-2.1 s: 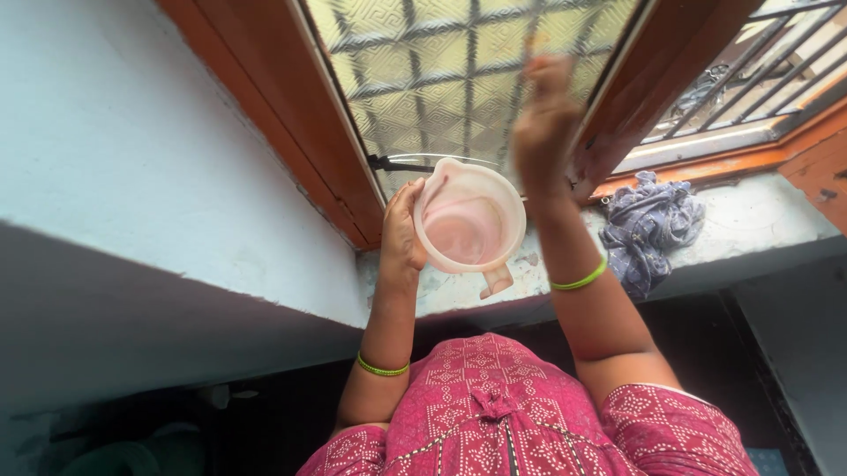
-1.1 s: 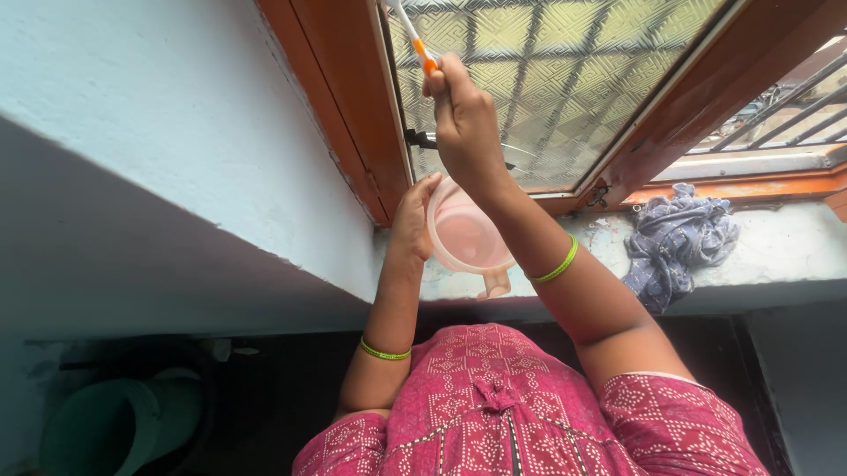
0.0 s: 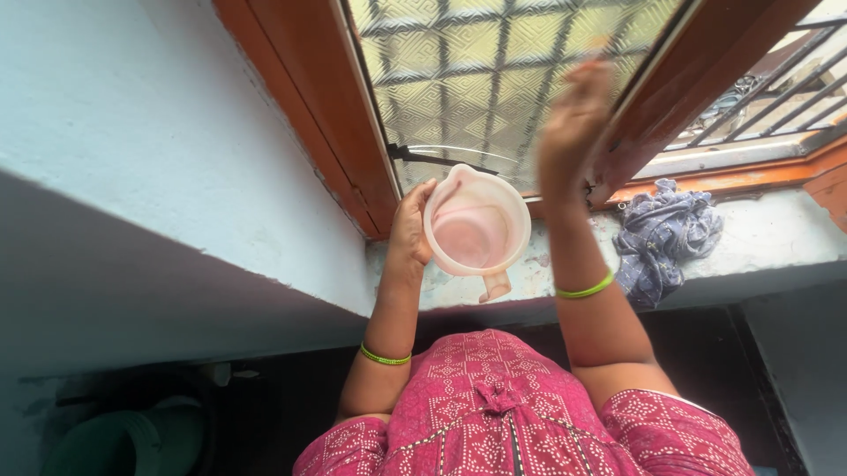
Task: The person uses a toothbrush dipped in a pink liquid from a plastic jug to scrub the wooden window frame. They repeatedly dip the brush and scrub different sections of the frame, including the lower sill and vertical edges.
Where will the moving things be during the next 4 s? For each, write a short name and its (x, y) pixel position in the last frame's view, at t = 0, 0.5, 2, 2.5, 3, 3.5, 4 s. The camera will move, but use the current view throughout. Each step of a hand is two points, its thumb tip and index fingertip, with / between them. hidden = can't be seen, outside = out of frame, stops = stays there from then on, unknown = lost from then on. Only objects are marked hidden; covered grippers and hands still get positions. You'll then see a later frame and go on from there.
translucent plastic jug: (476, 223) (480, 223) (521, 233) (533, 238) (499, 233) stops
orange and white toothbrush: (601, 40) (648, 53) (625, 140) (530, 251) (534, 103) (588, 98) (598, 102)
left hand: (429, 180)/(440, 181) (434, 178)/(446, 180) (479, 190)/(489, 191) (496, 193)/(510, 191) (433, 199)/(455, 192) stops
right hand: (570, 84)/(558, 73) (609, 86)/(597, 90) (629, 175)/(618, 182) (548, 249)/(549, 244) (554, 125)/(538, 119) (591, 124)/(580, 118) (598, 126)/(587, 126)

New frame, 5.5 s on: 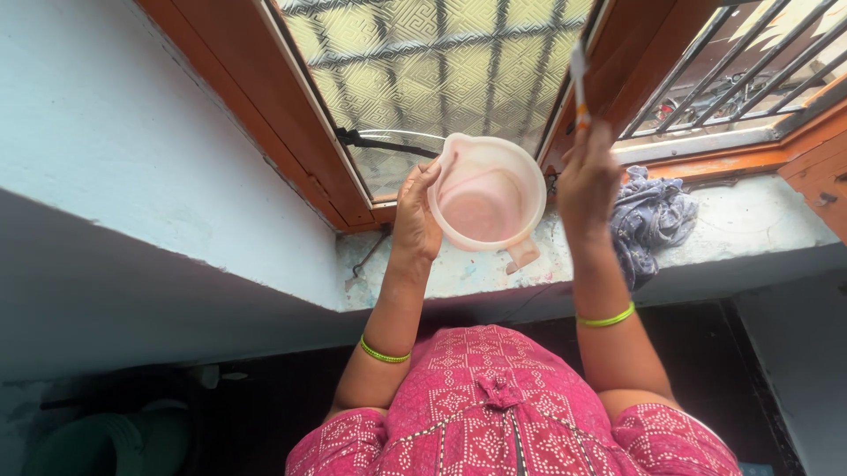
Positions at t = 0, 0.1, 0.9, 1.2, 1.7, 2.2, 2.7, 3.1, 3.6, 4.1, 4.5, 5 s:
translucent plastic jug: (486, 194) (483, 198) (447, 211) (439, 217) (437, 221) (452, 222) (461, 221) (463, 224) (477, 222) (490, 206) (485, 209) (471, 221)
orange and white toothbrush: (582, 108) (572, 121) (500, 79) (442, 66) (408, 122) (448, 133) (526, 113) (523, 125) (491, 223) (601, 78) (581, 104) (566, 131)
left hand: (432, 169)/(439, 166) (431, 170)/(436, 171) (390, 182)/(407, 177) (381, 189)/(397, 185) (380, 193)/(394, 191) (397, 190)/(410, 188) (407, 187)/(424, 185) (411, 190)/(427, 186) (446, 185)/(451, 182) (440, 174)/(443, 181) (434, 174)/(443, 175) (421, 185)/(433, 187)
right hand: (582, 127)/(579, 121) (570, 137)/(570, 130) (517, 112)/(502, 102) (465, 96)/(456, 91) (446, 120)/(436, 118) (483, 139)/(475, 137) (527, 130)/(520, 132) (532, 140)/(525, 141) (504, 225)/(505, 223) (619, 106)/(613, 103) (589, 124)/(588, 127) (569, 148)/(575, 131)

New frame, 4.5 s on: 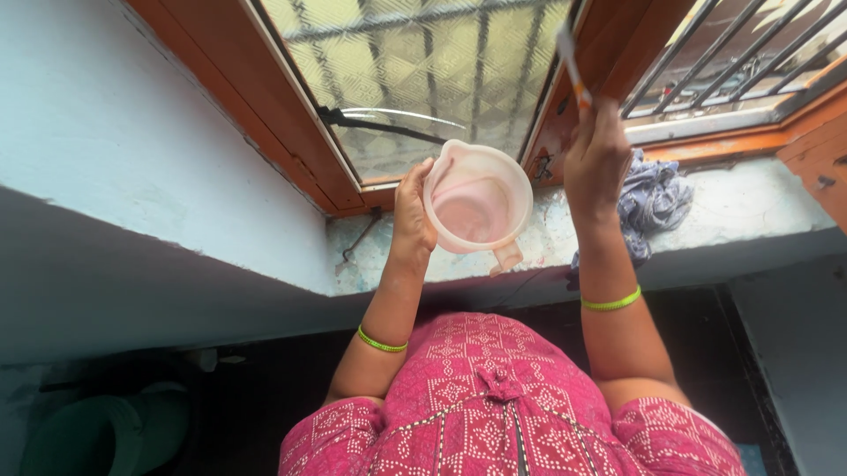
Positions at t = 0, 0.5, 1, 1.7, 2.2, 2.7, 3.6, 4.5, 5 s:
translucent plastic jug: (478, 197) (465, 209) (450, 215) (429, 218) (420, 220) (416, 225) (432, 223) (460, 221) (467, 221)
orange and white toothbrush: (580, 87) (564, 116) (493, 135) (473, 86) (415, 149) (401, 156) (456, 126) (524, 121) (527, 139)
left hand: (426, 160)/(435, 161) (413, 171)/(425, 173) (398, 176)/(415, 175) (374, 183)/(389, 184) (368, 186)/(383, 187) (364, 189)/(382, 190) (381, 185)/(397, 187) (412, 180)/(431, 182) (421, 179)/(441, 181)
right hand: (587, 109)/(586, 112) (566, 134)/(572, 116) (521, 141)/(512, 131) (492, 116)/(480, 106) (445, 140)/(437, 137) (425, 155)/(426, 155) (484, 131)/(476, 127) (542, 137)/(533, 129) (553, 146)/(548, 139)

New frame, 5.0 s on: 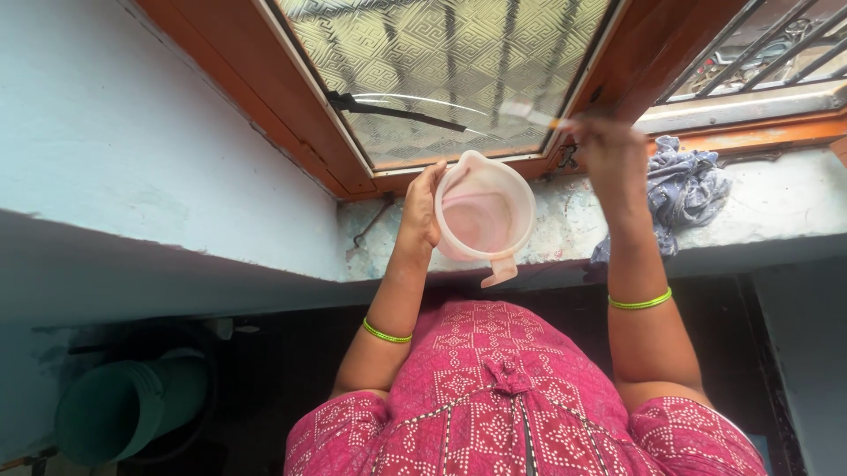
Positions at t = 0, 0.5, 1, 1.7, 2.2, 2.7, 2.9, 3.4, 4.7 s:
translucent plastic jug: (484, 208) (485, 208) (488, 208) (517, 182) (507, 208) (476, 220) (468, 224) (444, 236) (423, 247)
orange and white toothbrush: (555, 122) (579, 130) (566, 138) (616, 107) (607, 124) (567, 166) (576, 132) (536, 190) (437, 257)
left hand: (438, 162)/(459, 165) (439, 162)/(459, 165) (442, 162)/(459, 165) (475, 150)/(482, 142) (471, 170)/(475, 176) (437, 182)/(439, 192) (430, 187)/(430, 199) (406, 199)/(408, 211) (388, 213)/(394, 219)
right hand: (582, 130)/(578, 122) (612, 129)/(607, 120) (601, 152)/(588, 148) (630, 140)/(637, 124) (623, 150)/(623, 125) (587, 177)/(586, 158) (593, 165)/(592, 141) (545, 205)/(544, 188) (447, 256)/(449, 252)

